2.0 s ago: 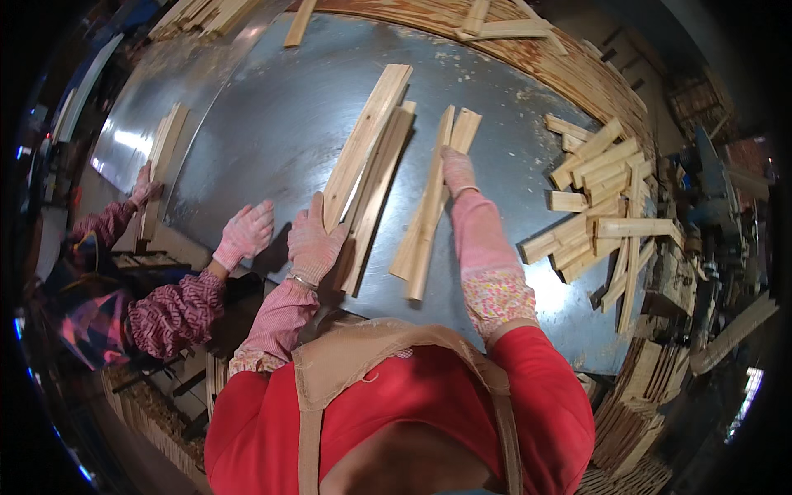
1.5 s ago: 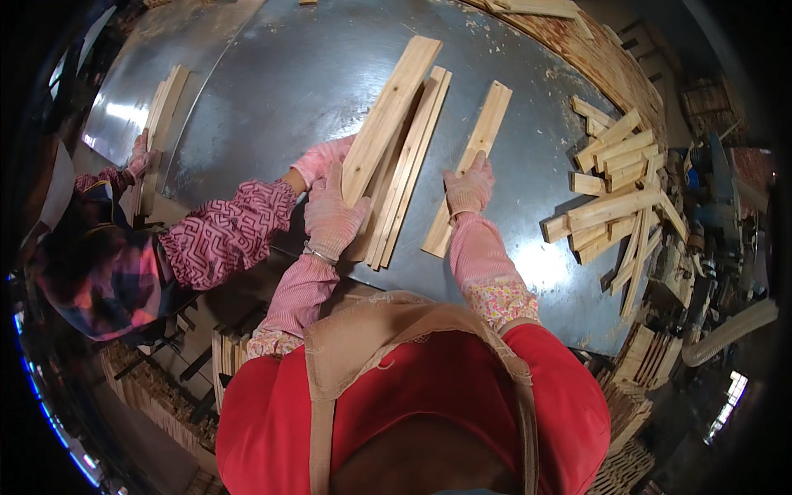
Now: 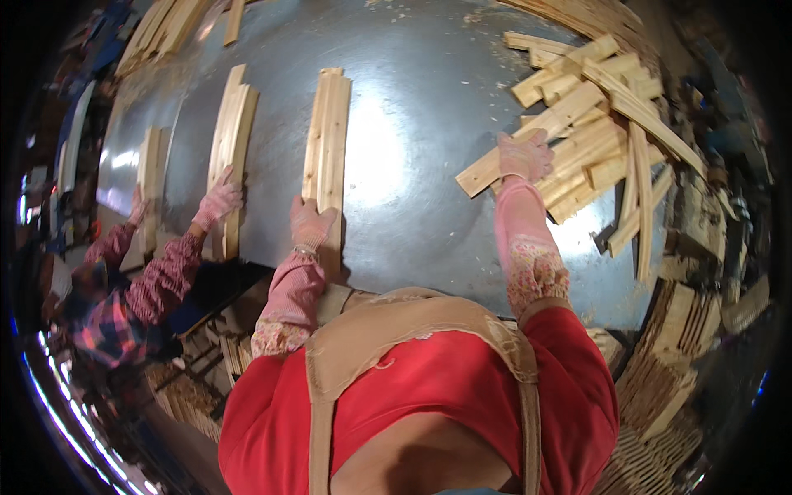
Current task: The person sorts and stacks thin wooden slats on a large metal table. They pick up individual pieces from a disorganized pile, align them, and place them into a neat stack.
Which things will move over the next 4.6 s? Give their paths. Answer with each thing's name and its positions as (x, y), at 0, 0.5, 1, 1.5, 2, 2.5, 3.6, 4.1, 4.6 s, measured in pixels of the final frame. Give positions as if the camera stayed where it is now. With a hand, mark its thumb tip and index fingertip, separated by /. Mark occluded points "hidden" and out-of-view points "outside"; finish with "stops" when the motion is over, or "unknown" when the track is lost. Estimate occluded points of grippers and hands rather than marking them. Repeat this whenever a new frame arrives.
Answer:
wide pale wooden slat: (334, 167) (321, 155) (337, 148) (429, 59) (429, 59) (429, 59) (305, 185) (279, 175) (279, 175)
long pale wooden slat: (530, 139) (384, 165) (335, 156) (337, 147) (340, 137) (343, 126) (329, 183) (309, 172) (309, 172)
narrow wooden slat: (317, 167) (330, 153) (317, 147) (319, 140) (322, 131) (325, 122) (298, 185) (270, 178) (270, 178)
loose pile of wooden slats: (592, 136) (592, 136) (592, 136) (592, 136) (577, 115) (549, 142) (485, 161) stops
long broad wooden slat: hidden hidden hidden hidden (661, 140) (602, 113) (459, 67) (320, 159) (269, 201)
short knotty wooden slat: hidden hidden hidden hidden hidden (528, 75) (479, 100) stops
left hand: (332, 210)/(319, 208) (332, 223)/(314, 196) (321, 224)/(296, 196) (501, 66)/(493, 46) (538, 54)/(528, 37) (511, 177)/(484, 142) (311, 236)/(293, 225) (302, 233)/(281, 216) (322, 240)/(291, 210)
right hand: (503, 138)/(547, 134) (384, 183)/(378, 174) (439, 181)/(446, 166) (651, 191)/(656, 206) (669, 158)/(660, 170) (611, 124)/(603, 126) (456, 66)/(460, 60) (343, 122)/(368, 100) (429, 114)/(409, 130)

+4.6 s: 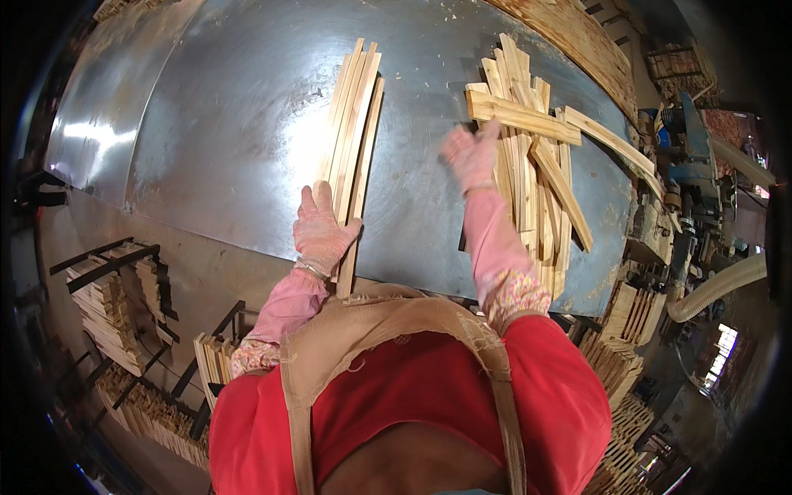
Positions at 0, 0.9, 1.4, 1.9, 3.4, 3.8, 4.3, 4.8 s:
short knotty wooden slat: (522, 118) (385, 144) (413, 185) (234, 127) (228, 168) stops
thin pale wooden slat: hidden hidden (436, 152) (349, 154) (339, 154) hidden hidden hidden
thin pale wooden slat: hidden hidden hidden (567, 196) (520, 168) (356, 141) (367, 155) (367, 155)
thin pale wooden slat: hidden hidden hidden hidden hidden hidden (545, 166) (538, 147)
left hand: (356, 224)/(320, 185) (349, 211)/(318, 176) (388, 114)/(419, 97) (240, 166)/(209, 160) (339, 210)/(296, 178) (319, 195)/(290, 164) (331, 214)/(308, 165) (354, 218)/(323, 170)
right hand: (490, 121)/(463, 129) (362, 217)/(375, 195) (430, 187)/(425, 150) (346, 232)/(354, 202) (514, 211)/(525, 196) (348, 196)/(356, 186) (522, 175)/(538, 165) (534, 175)/(547, 159)

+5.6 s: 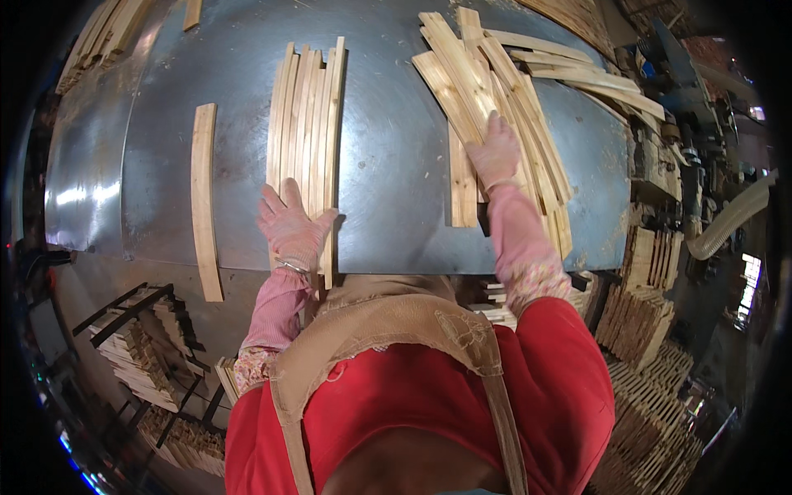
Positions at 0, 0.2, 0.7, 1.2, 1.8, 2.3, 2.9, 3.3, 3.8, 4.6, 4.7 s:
thin pale wooden slat: (476, 93) (477, 94) (334, 172) (331, 178) (331, 178) hidden hidden hidden hidden hidden hidden
flat pale wooden slat: hidden hidden (478, 120) (444, 100) (337, 179) (337, 179) hidden hidden hidden hidden hidden
flat knotty wooden slat: (452, 105) (452, 105) (452, 105) (452, 105) (438, 113) (356, 166) (356, 166) (356, 166) hidden hidden hidden
slender wooden slat: hidden hidden hidden hidden hidden (527, 204) (521, 185) (405, 127) (399, 156) stops
slender wooden slat: hidden hidden hidden hidden hidden hidden (546, 145) (528, 117) (403, 149) (359, 153) (359, 153)
yellowish wooden slat: hidden hidden hidden hidden hidden hidden hidden hidden (524, 133) (471, 156) (466, 155)
left hand: (330, 215)/(284, 183) (330, 215)/(285, 181) (327, 213)/(284, 180) (287, 198)/(263, 187) (271, 189)/(263, 188) (260, 192)/(251, 190) (462, 194)/(443, 177) (363, 195)/(344, 172) (348, 202)/(324, 177) (471, 185)/(458, 176) (466, 185)/(453, 176)
right hand: (466, 137)/(487, 113) (483, 136)/(499, 115) (355, 219)/(360, 207) (448, 155)/(471, 134) (460, 149)/(473, 121) (388, 196)/(399, 174) (515, 262)/(515, 247) (526, 166)/(550, 141) (380, 192)/(385, 177) (487, 216)/(508, 195) (493, 218)/(520, 198)

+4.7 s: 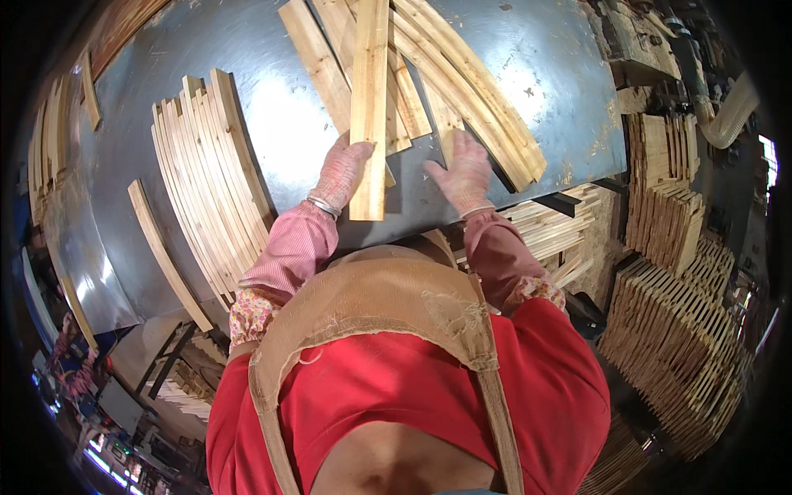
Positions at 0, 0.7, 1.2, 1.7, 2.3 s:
yellowish wooden slat: (369, 105) (325, 109) (234, 180) stops
wide grainy wooden slat: (443, 118) (359, 142) (292, 124) (152, 230) (167, 247)
flat pale wooden slat: (322, 74) (322, 74) (322, 74) (302, 99) (264, 149)
left hand: (371, 141)/(364, 133) (338, 144)/(353, 140) (313, 175)/(306, 133) (177, 248)/(158, 256) (204, 221)/(194, 218)
right hand: (425, 164)/(454, 128) (438, 182)/(427, 161) (372, 176)/(373, 151) (327, 145)/(336, 92) (268, 172)/(275, 175)

